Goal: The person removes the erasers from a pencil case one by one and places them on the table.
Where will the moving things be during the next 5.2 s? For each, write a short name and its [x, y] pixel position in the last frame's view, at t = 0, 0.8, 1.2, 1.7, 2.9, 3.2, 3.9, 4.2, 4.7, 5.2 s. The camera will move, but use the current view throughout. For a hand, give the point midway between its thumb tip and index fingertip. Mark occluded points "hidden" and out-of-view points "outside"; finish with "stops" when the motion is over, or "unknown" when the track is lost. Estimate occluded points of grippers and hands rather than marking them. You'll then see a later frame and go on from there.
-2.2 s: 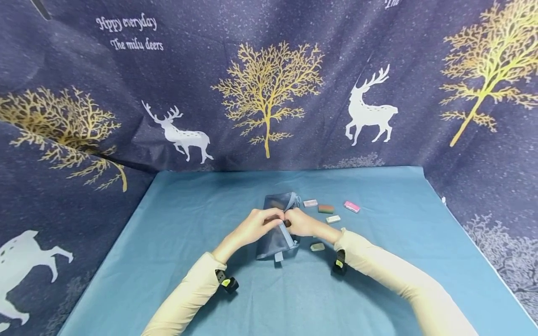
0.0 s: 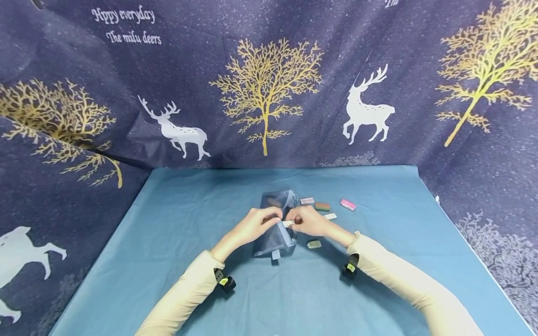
white eraser: [288, 223] [294, 221] [296, 222] [302, 222] [313, 222] [317, 222] [324, 223] stops
right hand: [287, 226] [295, 223] [298, 224] [303, 224] [312, 224] [317, 223] [323, 225] stops

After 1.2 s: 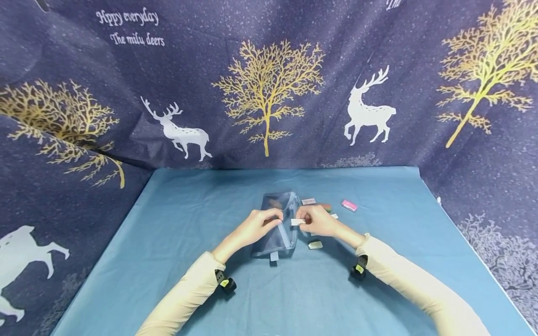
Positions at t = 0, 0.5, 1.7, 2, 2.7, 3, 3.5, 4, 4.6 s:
white eraser: [298, 222] [303, 222] [314, 223] [319, 222] [325, 223] stops
right hand: [299, 224] [304, 224] [314, 224] [318, 224] [325, 225] [326, 229] [327, 228] [324, 226] [313, 219]

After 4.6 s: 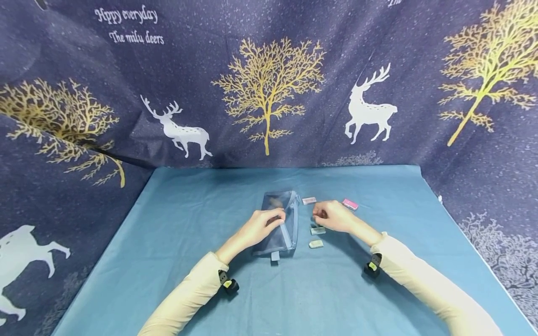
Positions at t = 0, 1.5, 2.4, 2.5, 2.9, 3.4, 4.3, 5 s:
right hand: [314, 218] [290, 223] [280, 235] [277, 235] [273, 240] [272, 238] [269, 230] [269, 236]

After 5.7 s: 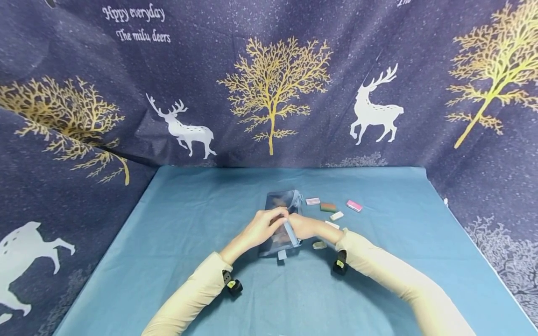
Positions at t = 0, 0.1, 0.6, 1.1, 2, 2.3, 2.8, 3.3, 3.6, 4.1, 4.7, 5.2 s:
cream white eraser: hidden hidden hidden [283, 235] [289, 232] [294, 230] [294, 228] [296, 226] [298, 227] [301, 226] [308, 227] [312, 227]
right hand: [276, 235] [277, 235] [287, 234] [285, 236] [290, 235] [290, 233] [293, 230] [293, 231] [295, 231] [300, 230] [310, 230] [314, 230]

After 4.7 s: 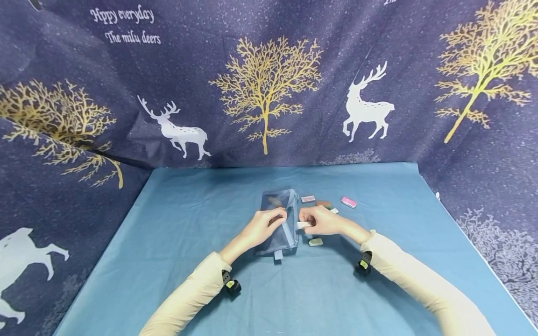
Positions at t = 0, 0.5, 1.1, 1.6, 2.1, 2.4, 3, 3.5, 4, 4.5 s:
cream white eraser: [303, 225] [307, 225] [313, 224] [316, 223] [321, 221] [325, 220] [330, 223] [333, 232] [335, 237] [334, 238]
right hand: [305, 227] [309, 227] [315, 227] [317, 226] [323, 225] [326, 223] [329, 227] [331, 235] [334, 240] [329, 236]

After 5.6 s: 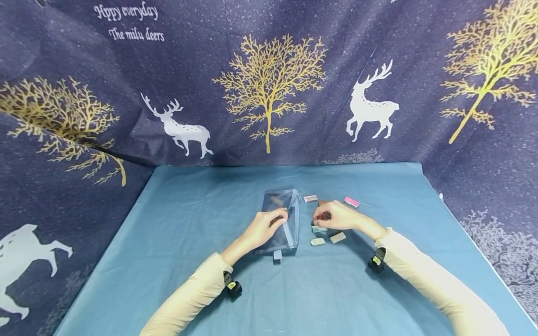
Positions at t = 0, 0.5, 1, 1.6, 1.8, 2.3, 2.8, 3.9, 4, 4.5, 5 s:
right hand: [314, 224] [310, 222] [306, 218] [297, 217] [293, 219] [286, 223] [285, 225] [279, 220] [280, 221] [281, 220] [287, 223]

